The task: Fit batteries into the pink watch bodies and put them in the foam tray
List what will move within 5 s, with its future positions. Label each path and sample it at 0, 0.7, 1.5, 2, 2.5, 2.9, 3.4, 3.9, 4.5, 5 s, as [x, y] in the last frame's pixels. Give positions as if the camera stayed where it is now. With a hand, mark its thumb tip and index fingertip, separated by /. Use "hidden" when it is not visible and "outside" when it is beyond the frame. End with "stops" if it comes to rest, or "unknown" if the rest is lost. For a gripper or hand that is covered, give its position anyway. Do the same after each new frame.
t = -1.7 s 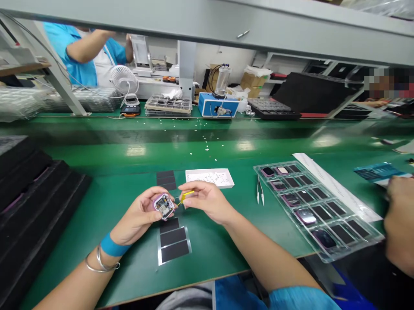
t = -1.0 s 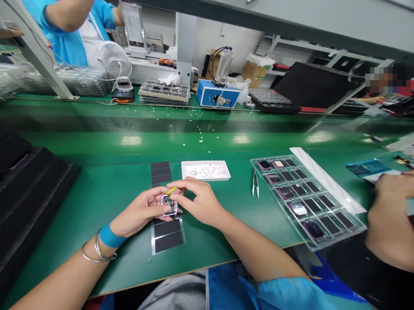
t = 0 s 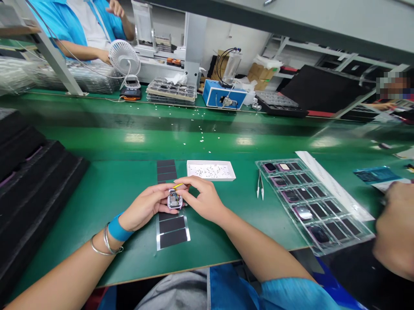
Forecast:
pink watch body with wired battery: [175, 199] [172, 201] [173, 201] [171, 201] [159, 192] [163, 199] stops
left hand: [174, 191]/[182, 185] [172, 192]/[177, 188] [181, 201]/[183, 191] [179, 196]/[180, 191] [165, 187]/[168, 183] [170, 194]/[173, 190] [170, 195]/[174, 190] [171, 195]/[174, 190] [175, 194]/[175, 190] [176, 195]/[176, 192]
right hand: [179, 191]/[174, 183] [179, 192]/[172, 186] [178, 192]/[171, 185] [177, 191]/[171, 182] [179, 208]/[177, 209] [178, 208]/[176, 209] [177, 207]/[176, 211] [176, 207]/[176, 210] [173, 202]/[177, 203] [171, 201]/[175, 198]

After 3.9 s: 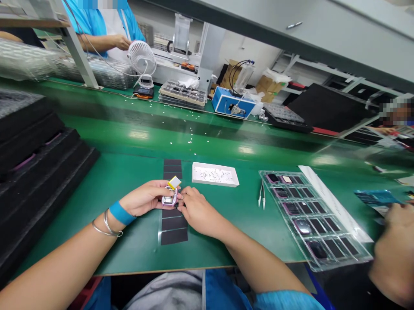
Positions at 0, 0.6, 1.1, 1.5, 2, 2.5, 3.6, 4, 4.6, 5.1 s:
right hand: [180, 206]/[179, 209] [180, 200]/[183, 202] [178, 199]/[181, 197] [176, 199]/[183, 195] [177, 202]/[176, 199] [178, 199]/[174, 201] [178, 202]/[175, 186] [179, 201]/[176, 188] stops

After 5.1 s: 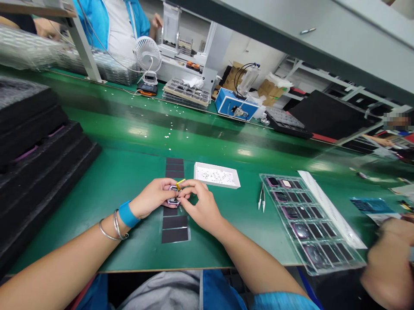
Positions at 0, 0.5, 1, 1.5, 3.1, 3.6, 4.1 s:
pink watch body with wired battery: [173, 197] [173, 196] [173, 196] [174, 197] [181, 190] [177, 184] hidden
left hand: [185, 193]/[182, 189] [185, 195]/[181, 192] [184, 194]/[182, 191] [186, 194]/[183, 191] [180, 195]/[191, 181] [180, 182]/[184, 169] unknown
right hand: [182, 198]/[181, 190] [180, 199]/[183, 185] [180, 201]/[181, 188] [181, 201]/[181, 190] [181, 192]/[181, 179] unknown

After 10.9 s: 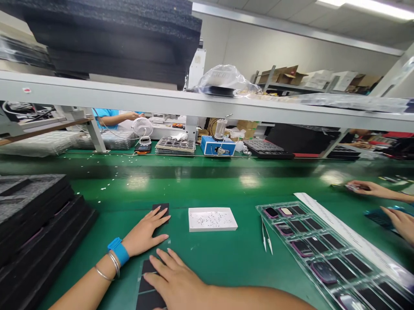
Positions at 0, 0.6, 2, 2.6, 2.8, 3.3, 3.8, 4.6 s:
clear sheet of black pads: [151, 285] [151, 279] [151, 279] [151, 279] [151, 279] [151, 279] [151, 279] [150, 272]
right hand: outside/[145, 275] outside/[146, 271] outside/[146, 266] unknown

